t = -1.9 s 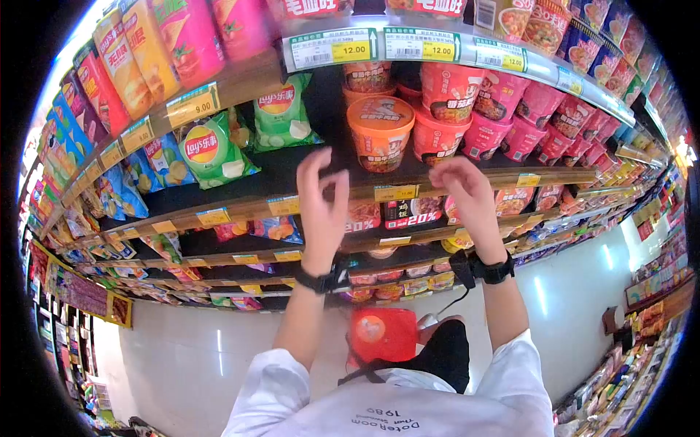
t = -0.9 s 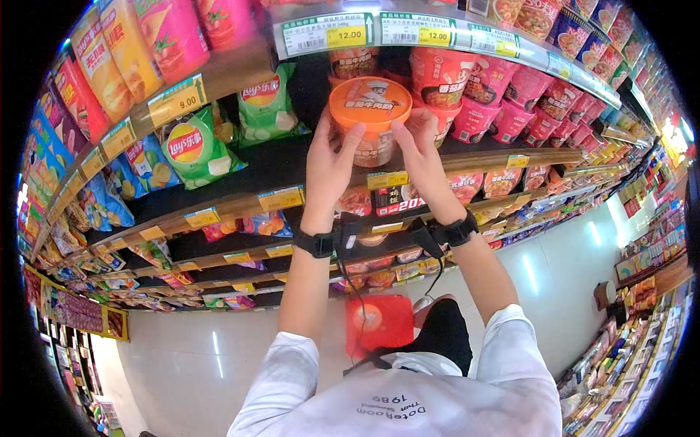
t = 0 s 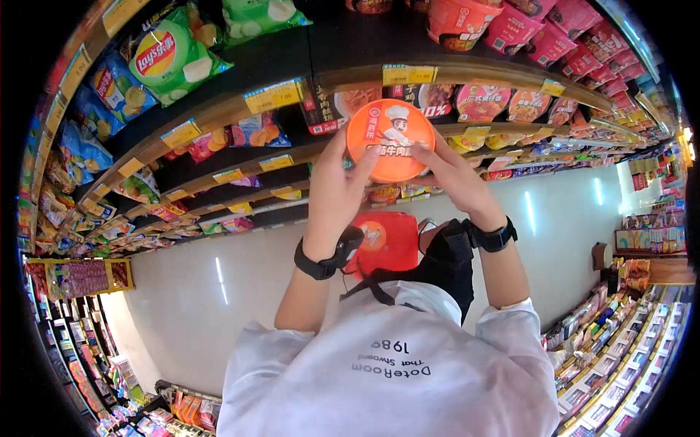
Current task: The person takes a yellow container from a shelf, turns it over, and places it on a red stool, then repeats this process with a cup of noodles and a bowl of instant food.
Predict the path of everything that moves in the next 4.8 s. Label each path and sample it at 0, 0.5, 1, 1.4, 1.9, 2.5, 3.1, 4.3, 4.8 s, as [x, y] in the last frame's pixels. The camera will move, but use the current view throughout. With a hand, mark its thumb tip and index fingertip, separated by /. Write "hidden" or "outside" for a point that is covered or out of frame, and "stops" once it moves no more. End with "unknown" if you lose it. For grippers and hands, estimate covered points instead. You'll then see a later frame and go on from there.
orange noodle cup: [390, 141] [381, 200] [371, 221] [372, 230] [372, 231] [374, 237] stops
red noodle cup: outside outside outside outside outside outside outside outside [491, 15]
left hand: [374, 148]/[362, 125] [367, 206]/[358, 191] [361, 227]/[356, 222] [361, 236]/[356, 229] [363, 234]/[358, 227] [359, 163]/[358, 147] outside outside outside
right hand: [415, 146]/[411, 124] [392, 205]/[390, 192] [383, 226]/[383, 217] [379, 233]/[383, 226] [374, 238]/[381, 230] [459, 150]/[455, 135] outside outside [556, 37]/[513, 12]

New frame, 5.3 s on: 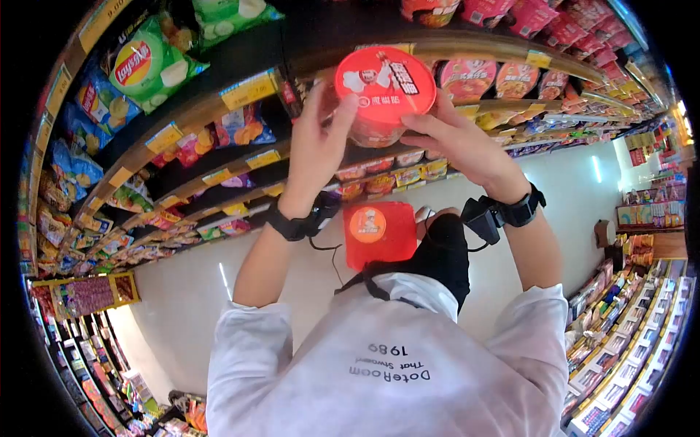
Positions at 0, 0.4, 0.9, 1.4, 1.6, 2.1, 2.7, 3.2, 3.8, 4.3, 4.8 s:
red noodle cup: [383, 93] [370, 168] [371, 204] [368, 214] [367, 219] [367, 221] [369, 215] [377, 164] [403, 75] [409, 17] outside
left hand: [353, 99]/[340, 80] [349, 178]/[341, 162] [356, 212]/[351, 197] [355, 221]/[352, 207] [352, 221]/[350, 210] [351, 232]/[345, 215] [354, 231]/[349, 210] [355, 188]/[347, 156] [400, 119]/[362, 48] [403, 29]/outside outside
right hand: [407, 118]/[405, 89] [382, 187]/[385, 161] [379, 216]/[379, 194] [371, 219]/[383, 206] [373, 218]/[376, 207] [384, 209]/[386, 195] [388, 232]/[382, 199] [395, 191]/[394, 138] [439, 96]/[447, 42] [453, 21]/outside outside

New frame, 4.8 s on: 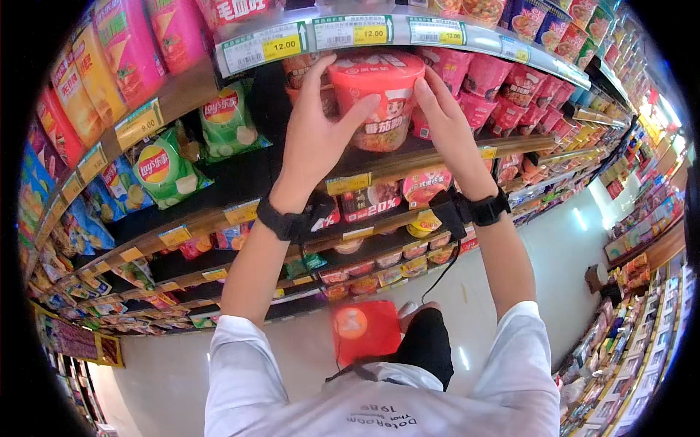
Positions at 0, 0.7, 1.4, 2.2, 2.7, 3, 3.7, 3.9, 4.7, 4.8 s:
orange noodle cup: [350, 323] [350, 323] [350, 323] [350, 323] [348, 322] [348, 322] [330, 307] [323, 291] [317, 213] [319, 205]
red noodle cup: [377, 101] [391, 77] stops
left hand: [376, 103]/[337, 61] [390, 85]/[346, 43] [313, 164]/[284, 132] [335, 312]/[324, 293] [345, 338]/[330, 311] [348, 337]/[338, 312] [329, 318]/[312, 295] [320, 303]/[303, 279] [313, 238]/[288, 195] [315, 230]/[285, 185]
right hand: [417, 83]/[420, 63] [414, 74]/[428, 55] [438, 162]/[431, 156] [368, 297]/[367, 290] [364, 335]/[361, 304] [358, 335]/[361, 309] [347, 307]/[343, 285] [341, 291]/[338, 265] [343, 213]/[344, 166] [347, 202]/[347, 160]

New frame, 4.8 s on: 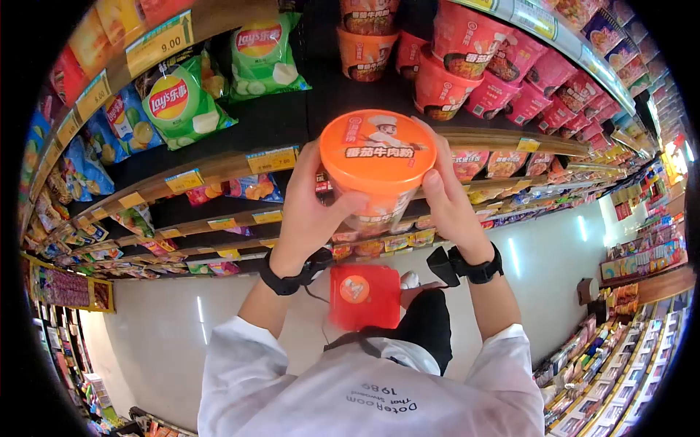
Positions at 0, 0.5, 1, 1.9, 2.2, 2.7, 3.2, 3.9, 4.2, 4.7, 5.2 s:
orange noodle cup: [377, 168] [384, 100] [381, 81] stops
orange noodle cup: [353, 290] [353, 290] [353, 290] [353, 290] [353, 290] [353, 290] [351, 291] [355, 277] [362, 265] [366, 248] [374, 229]
left hand: [369, 196]/[338, 137] [365, 113]/[337, 74] [367, 85]/[342, 57] [320, 157]/[321, 142] [337, 227]/[342, 225] [349, 271]/[345, 263] [355, 280]/[342, 274] [352, 276]/[345, 275] [355, 259]/[353, 257] [354, 267]/[350, 245] [355, 247]/[346, 217]
right hand: [417, 173]/[418, 124] [428, 98]/[427, 68] [386, 94]/[419, 58] [428, 162]/[439, 141] [425, 197]/[427, 188] [374, 254]/[372, 245] [351, 288]/[364, 271] [354, 282]/[356, 274] [359, 271]/[362, 260] [367, 269]/[372, 241] [378, 251]/[397, 216]

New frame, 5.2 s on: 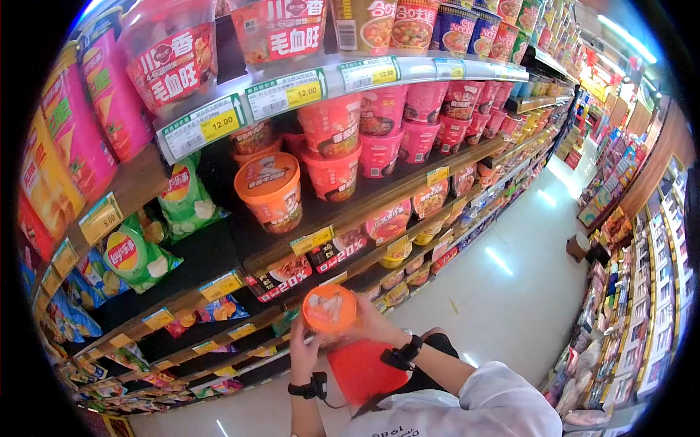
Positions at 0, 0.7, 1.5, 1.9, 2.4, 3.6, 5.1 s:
orange noodle cup: [329, 312] [316, 257] [278, 162] [270, 150] [260, 142] [265, 148] [265, 148]
left hand: [322, 333]/[304, 311] [316, 290]/[273, 256] [272, 199]/[236, 164] [261, 178]/[219, 146] [266, 161]/[221, 142] [271, 380]/[254, 370] [376, 424]/[367, 417]
right hand: [340, 330]/[345, 294] [334, 284]/[354, 218] [294, 182]/[325, 125] [284, 154]/[313, 108] [275, 145]/[299, 104] [480, 150]/[462, 145] [505, 267]/[496, 267]

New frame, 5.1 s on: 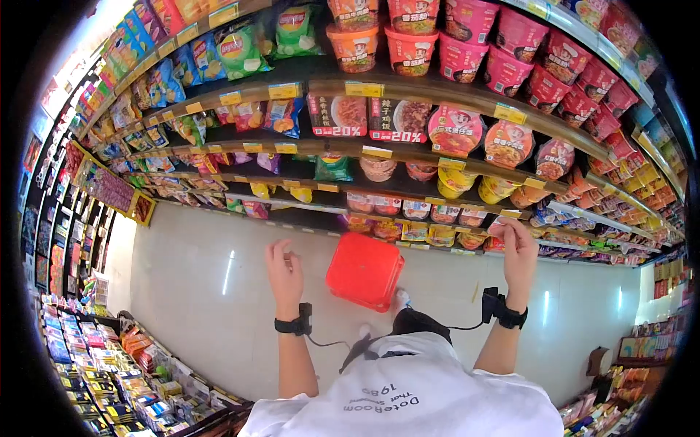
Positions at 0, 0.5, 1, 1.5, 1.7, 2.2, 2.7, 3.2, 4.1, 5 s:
orange instant curry rice bowl: [509, 143] [509, 143] [509, 143] [509, 143] [509, 143] [509, 143] [509, 143] [507, 144] [504, 149] [509, 159]
left hand: [291, 256]/[290, 242] [330, 204]/[332, 188] [356, 180]/[355, 162] [326, 206]/[325, 192] [351, 192]/[351, 178] [433, 129]/[438, 114] [466, 146]/[459, 129] [467, 155]/[457, 138] [494, 142]/[488, 126] [493, 146]/[489, 133]
right hand: [507, 227]/[500, 220] [507, 173]/[501, 170] [529, 179]/[524, 171] [524, 159]/[520, 155] [524, 156]/[524, 149] [547, 161]/[547, 155] [516, 167]/[524, 156] [504, 161]/[502, 158] [515, 158]/[522, 163] [526, 172]/[530, 183]

